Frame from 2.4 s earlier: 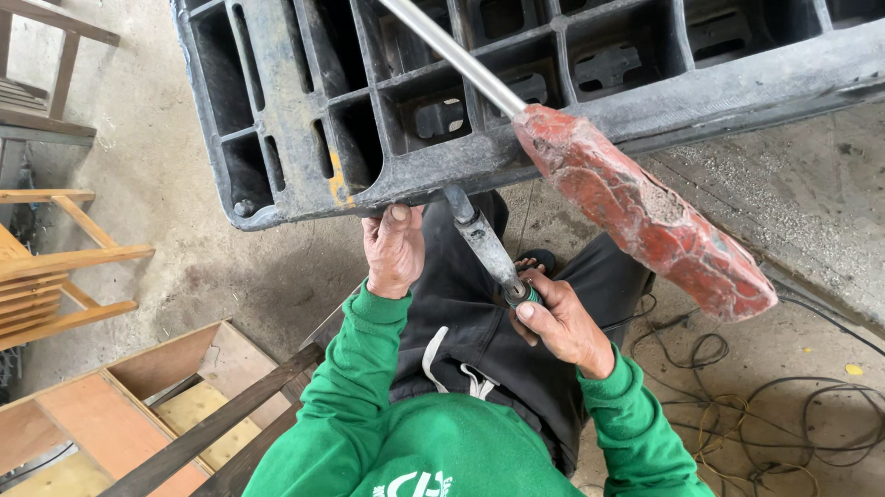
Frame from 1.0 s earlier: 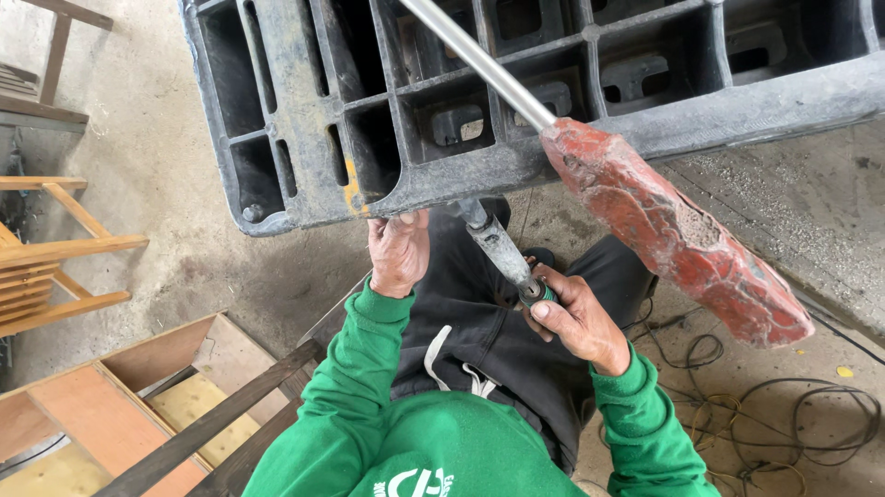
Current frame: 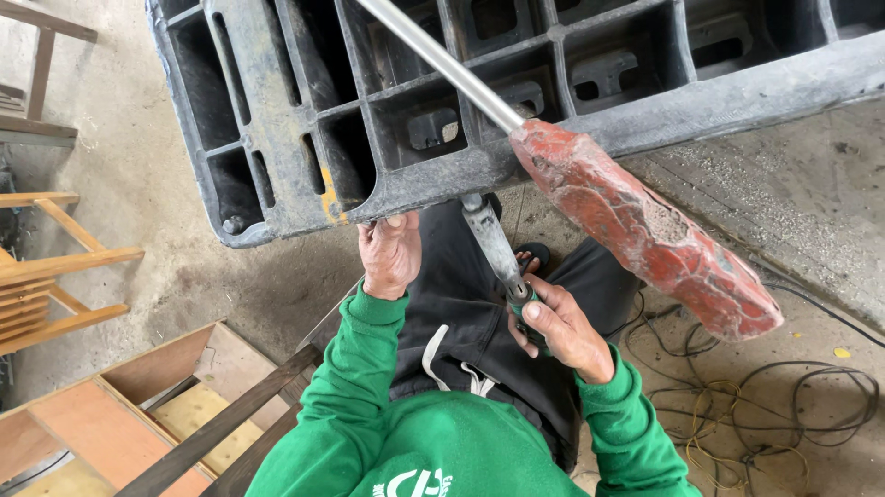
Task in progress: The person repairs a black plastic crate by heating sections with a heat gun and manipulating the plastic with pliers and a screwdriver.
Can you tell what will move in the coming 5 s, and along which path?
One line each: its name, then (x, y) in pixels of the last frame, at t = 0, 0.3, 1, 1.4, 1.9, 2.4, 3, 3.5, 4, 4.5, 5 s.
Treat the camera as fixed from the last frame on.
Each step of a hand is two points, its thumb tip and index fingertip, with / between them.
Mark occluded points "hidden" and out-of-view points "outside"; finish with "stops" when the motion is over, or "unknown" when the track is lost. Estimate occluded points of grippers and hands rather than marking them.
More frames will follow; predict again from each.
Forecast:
green-handled soldering iron: (510, 279) (509, 280) (513, 287) (513, 295) (526, 279) (535, 294) (518, 323) (512, 289) (524, 277) (522, 262) (525, 279)
metal rod with worn red handle: (619, 210) (619, 210) (619, 210) (619, 210) (619, 210) (797, 141) outside stops
left hand: (394, 218)/(388, 205) (396, 219)/(388, 197) (396, 221)/(389, 201) (397, 222)/(391, 204) (475, 303)/(512, 292) (724, 134)/(794, 75) (594, 216)/(631, 131) (429, 239)/(435, 222) (431, 224)/(429, 202) (439, 226)/(430, 210) (435, 224)/(422, 204)
right hand: (531, 305)/(514, 314) (527, 301)/(513, 311) (535, 315)/(512, 323) (535, 318)/(513, 330) (542, 319)/(521, 317) (546, 320)/(526, 318) (528, 341)/(507, 342) (523, 319)/(520, 316) (532, 301)/(531, 294) (537, 287)/(521, 278) (540, 307)/(532, 311)

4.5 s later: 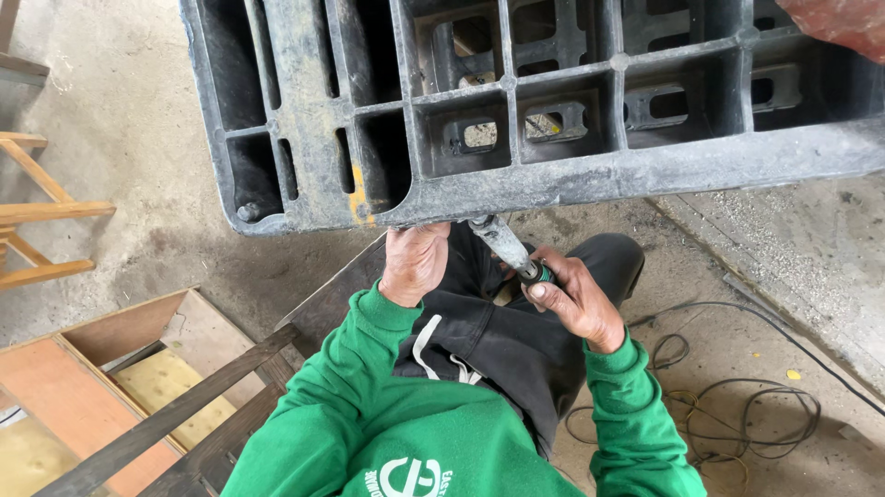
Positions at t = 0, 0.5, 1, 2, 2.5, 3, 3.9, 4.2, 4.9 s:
green-handled soldering iron: (523, 264) (524, 281) (512, 282) (504, 306) (516, 300) (528, 282) (532, 285) (531, 285) (488, 307)
left hand: (441, 219)/(433, 201) (438, 217)/(427, 196) (439, 223)/(425, 199) (412, 214)/(420, 203) (415, 212)/(411, 196) (401, 208)/(406, 184) (407, 217)/(408, 178) (401, 225)/(404, 179) (408, 211)/(403, 182)
right hand: (536, 292)/(519, 279) (537, 311)/(527, 314) (527, 310)/(520, 315) (503, 370)/(521, 315) (523, 362)/(536, 304) (540, 342)/(539, 283) (546, 349)/(553, 282) (547, 348)/(554, 282) (489, 368)/(505, 309)

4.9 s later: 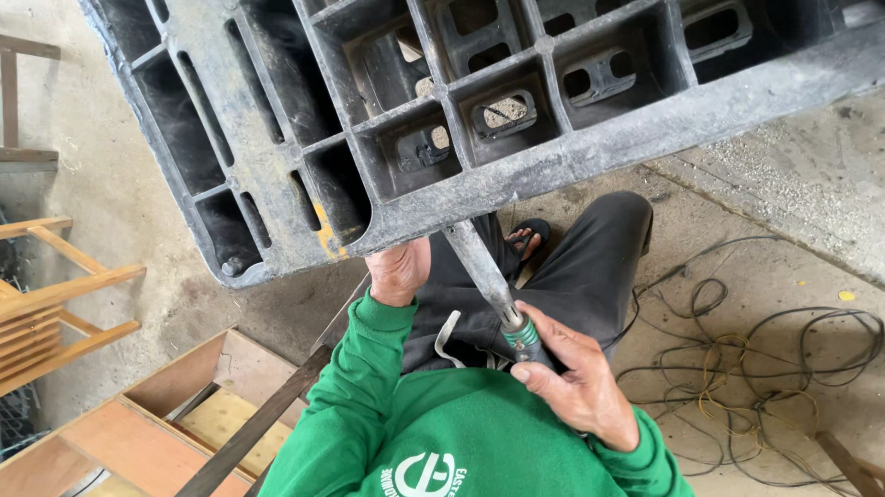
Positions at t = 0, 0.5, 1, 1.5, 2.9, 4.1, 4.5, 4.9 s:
green-handled soldering iron: (505, 309) (487, 314) (486, 315) (491, 318) (538, 289) (536, 293) (534, 312) (500, 323)
left hand: (407, 225)/(397, 197) (408, 227)/(395, 191) (405, 226)/(396, 200) (401, 227)/(395, 194) (394, 231)/(394, 204) (384, 230)/(379, 188) (386, 218)/(370, 184) (389, 219)/(382, 204)
right hand: (517, 371)/(522, 307) (492, 378)/(503, 316) (491, 383)/(503, 318) (497, 379)/(509, 316) (571, 344)/(546, 281) (563, 334)/(546, 303) (542, 404)/(566, 302) (508, 426)/(536, 326)

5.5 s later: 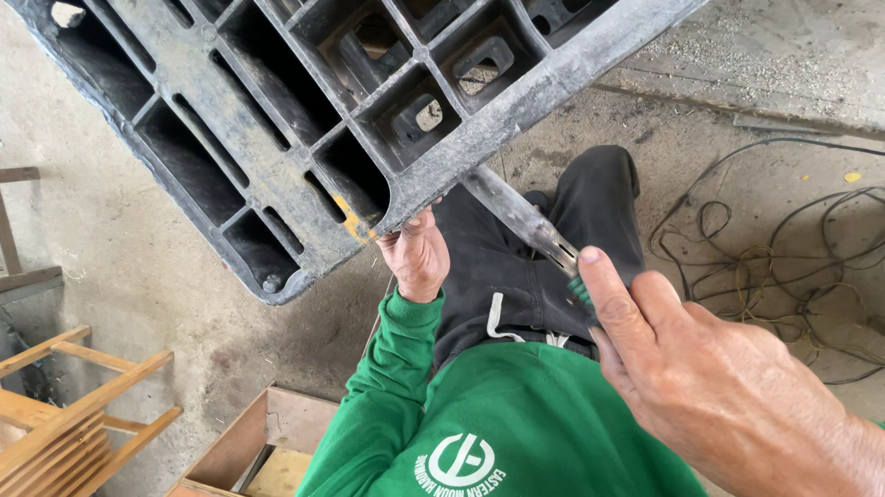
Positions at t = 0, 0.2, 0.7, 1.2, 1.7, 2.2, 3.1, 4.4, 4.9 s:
green-handled soldering iron: (567, 260) (579, 278) (534, 304) (527, 294) (535, 274) (543, 259) (518, 283) (521, 293) (517, 294)
left hand: (417, 219)/(412, 201) (414, 218)/(412, 205) (414, 222)/(411, 209) (412, 215)/(398, 194) (407, 221)/(394, 205) (384, 229)/(388, 217) (392, 233)/(396, 207) (389, 245)/(396, 221) (405, 228)/(403, 210)
right hand: (608, 361)/(598, 256) (614, 351)/(610, 263) (560, 364)/(554, 302) (555, 351)/(548, 285) (572, 326)/(550, 265) (584, 310)/(559, 249) (555, 338)/(537, 274) (560, 349)/(537, 286) (555, 349)/(538, 285)

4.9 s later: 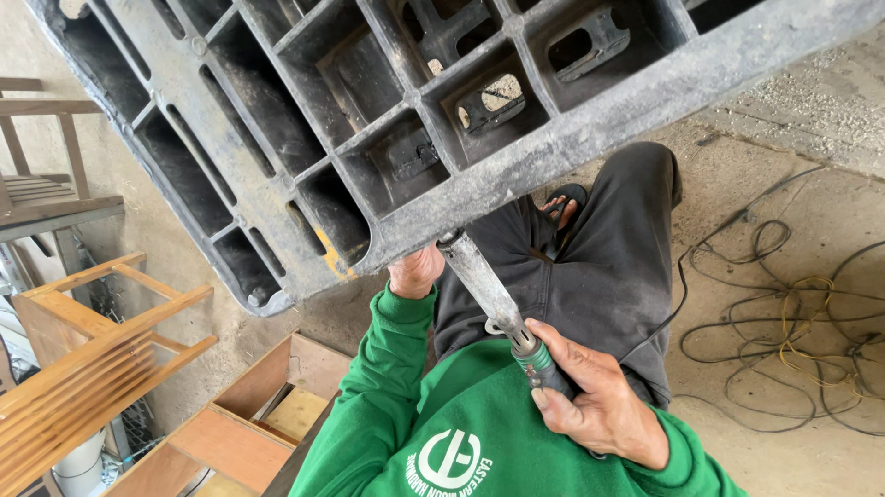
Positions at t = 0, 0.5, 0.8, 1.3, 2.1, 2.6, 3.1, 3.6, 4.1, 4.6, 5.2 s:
green-handled soldering iron: (513, 327) (488, 336) (481, 350) (494, 357) (659, 278) (704, 246) (708, 235) (717, 238) (718, 236) (739, 232) (541, 314)
left hand: (425, 225)/(424, 207) (367, 280)/(348, 261) (353, 301)/(285, 273) (348, 343)/(332, 316) (485, 295)/(500, 276) (665, 316)/(692, 260) (746, 290)/(765, 286) (759, 291)/(784, 268) (767, 289)/(787, 266) (775, 295)/(782, 278) (564, 388)/(574, 319)
right hand: (540, 391)/(535, 323) (496, 408)/(506, 342) (483, 417)/(498, 353) (499, 430)/(514, 369) (705, 319)/(715, 296) (749, 265)/(737, 250) (779, 256)/(735, 247) (787, 258)/(746, 252) (800, 255)/(749, 243) (810, 257)/(797, 225) (555, 361)/(558, 307)

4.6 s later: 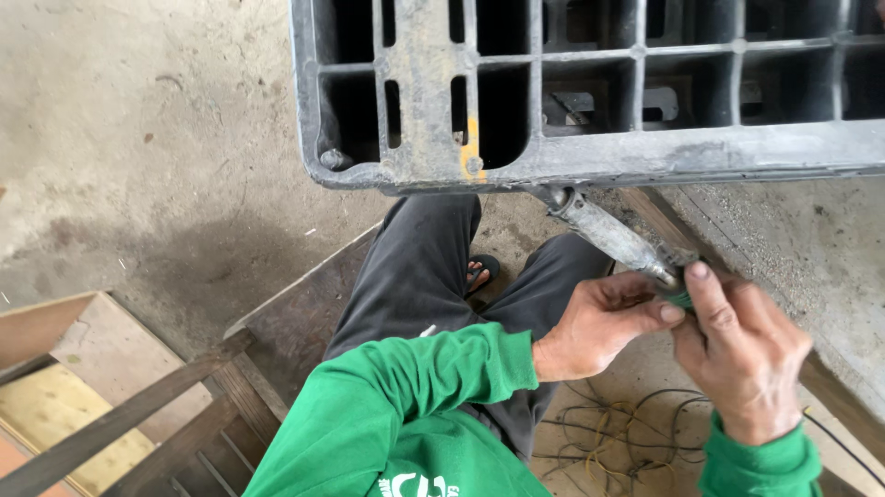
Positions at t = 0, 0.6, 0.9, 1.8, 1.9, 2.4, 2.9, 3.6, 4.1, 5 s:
green-handled soldering iron: (655, 266) (487, 290) (475, 287) (535, 305) (533, 306) (531, 305) (474, 306) (521, 289) (497, 307) (486, 309)
left hand: (670, 314)/(671, 309) (503, 346)/(515, 303) (490, 344)/(494, 301) (539, 339)/(565, 334) (538, 344)/(564, 334) (535, 342)/(560, 337) (470, 350)/(494, 333) (510, 332)/(519, 311) (492, 349)/(504, 337) (479, 350)/(494, 334)
right hand: (688, 302)/(699, 263) (477, 344)/(493, 299) (464, 343)/(469, 295) (549, 356)/(526, 309) (550, 359)/(523, 314) (548, 357)/(525, 310) (487, 360)/(461, 311) (507, 341)/(516, 292) (496, 360)/(492, 312) (488, 359)/(481, 311)

